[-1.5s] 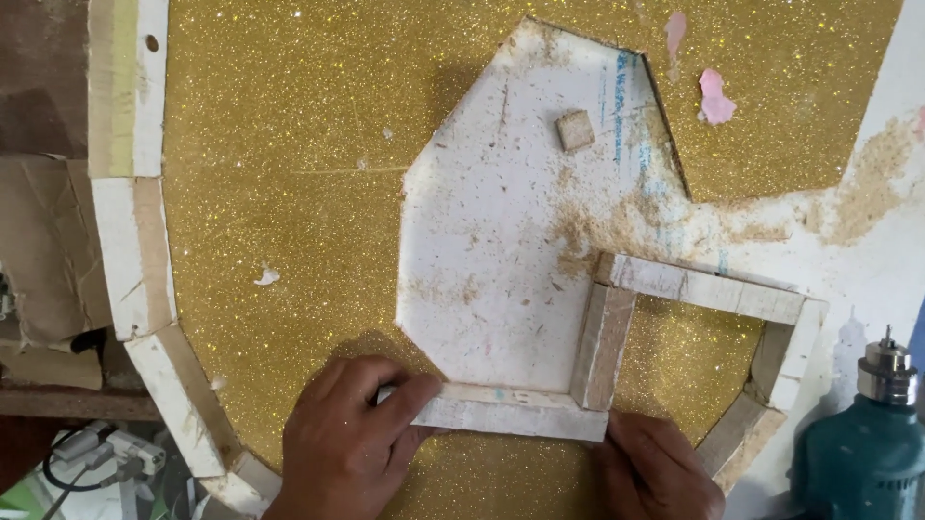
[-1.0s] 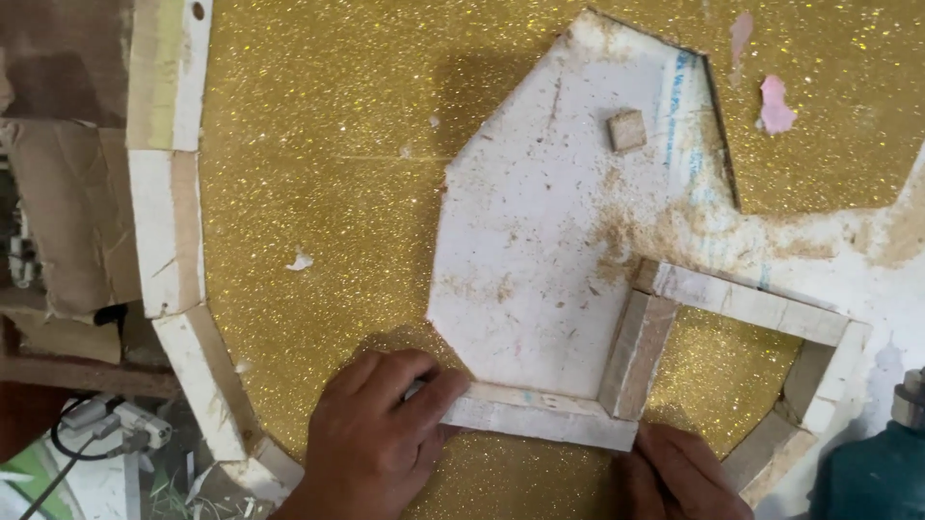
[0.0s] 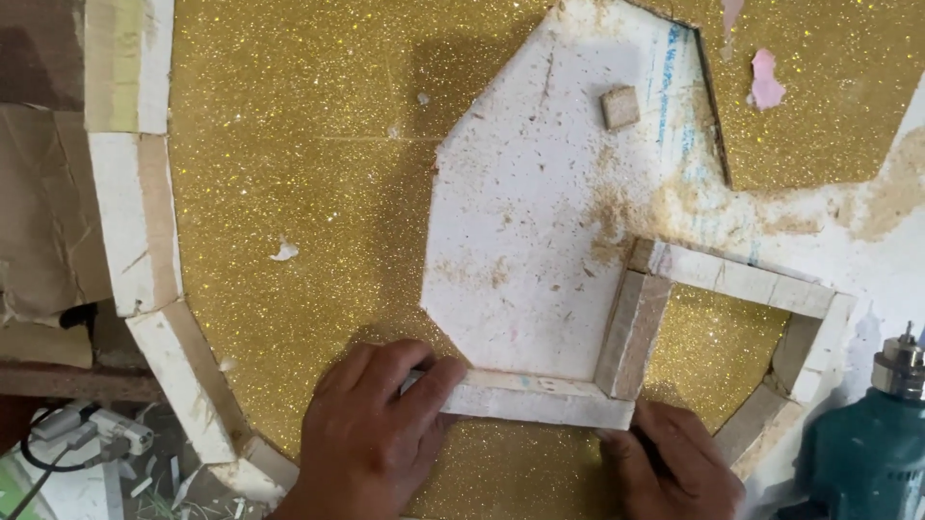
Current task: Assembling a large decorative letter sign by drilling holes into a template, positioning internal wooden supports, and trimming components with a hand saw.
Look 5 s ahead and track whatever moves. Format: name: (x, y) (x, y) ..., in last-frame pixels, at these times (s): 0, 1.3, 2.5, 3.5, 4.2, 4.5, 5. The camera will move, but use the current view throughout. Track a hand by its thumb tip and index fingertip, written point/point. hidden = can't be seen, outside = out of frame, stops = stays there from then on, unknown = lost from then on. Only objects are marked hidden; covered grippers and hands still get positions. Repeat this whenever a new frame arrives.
left hand: (440, 395)/(456, 362) (465, 384)/(447, 381) (470, 388)/(440, 392) (474, 387)/(444, 390) (471, 390)/(445, 388) stops

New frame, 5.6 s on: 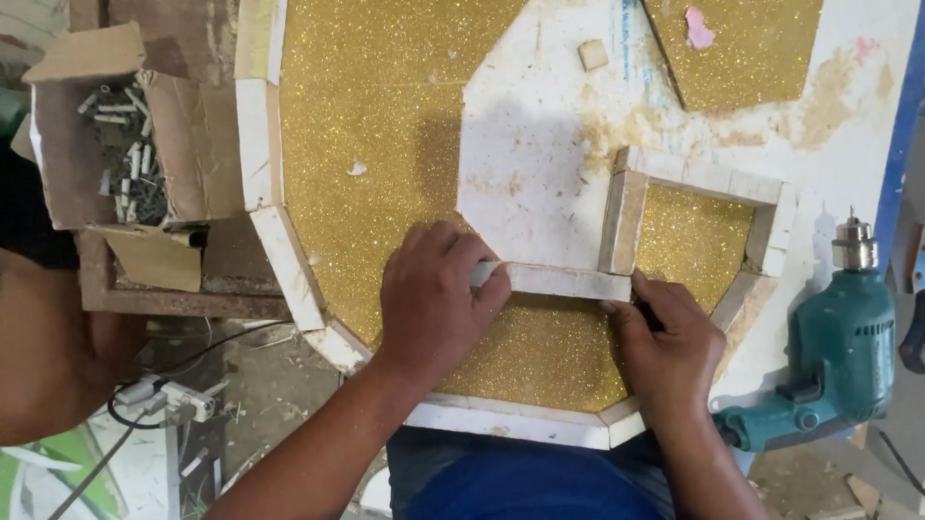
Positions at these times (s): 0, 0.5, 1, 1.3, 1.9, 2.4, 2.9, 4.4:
white wooden support strip: (554, 282) (553, 282) (554, 284) (553, 284) (554, 283) (553, 282) (550, 281) (617, 276)
left hand: (497, 266)/(484, 264) (498, 266)/(485, 266) (498, 268)/(482, 269) (498, 267)/(483, 269) (502, 266)/(485, 270) (500, 269)/(481, 272) (509, 274)/(489, 266) (560, 297)/(561, 273)
right hand: (605, 298)/(633, 274) (608, 296)/(632, 277) (609, 298)/(634, 277) (606, 298)/(633, 275) (606, 299)/(633, 274) (608, 302)/(631, 275) (609, 301)/(631, 276) (635, 435)/(625, 412)

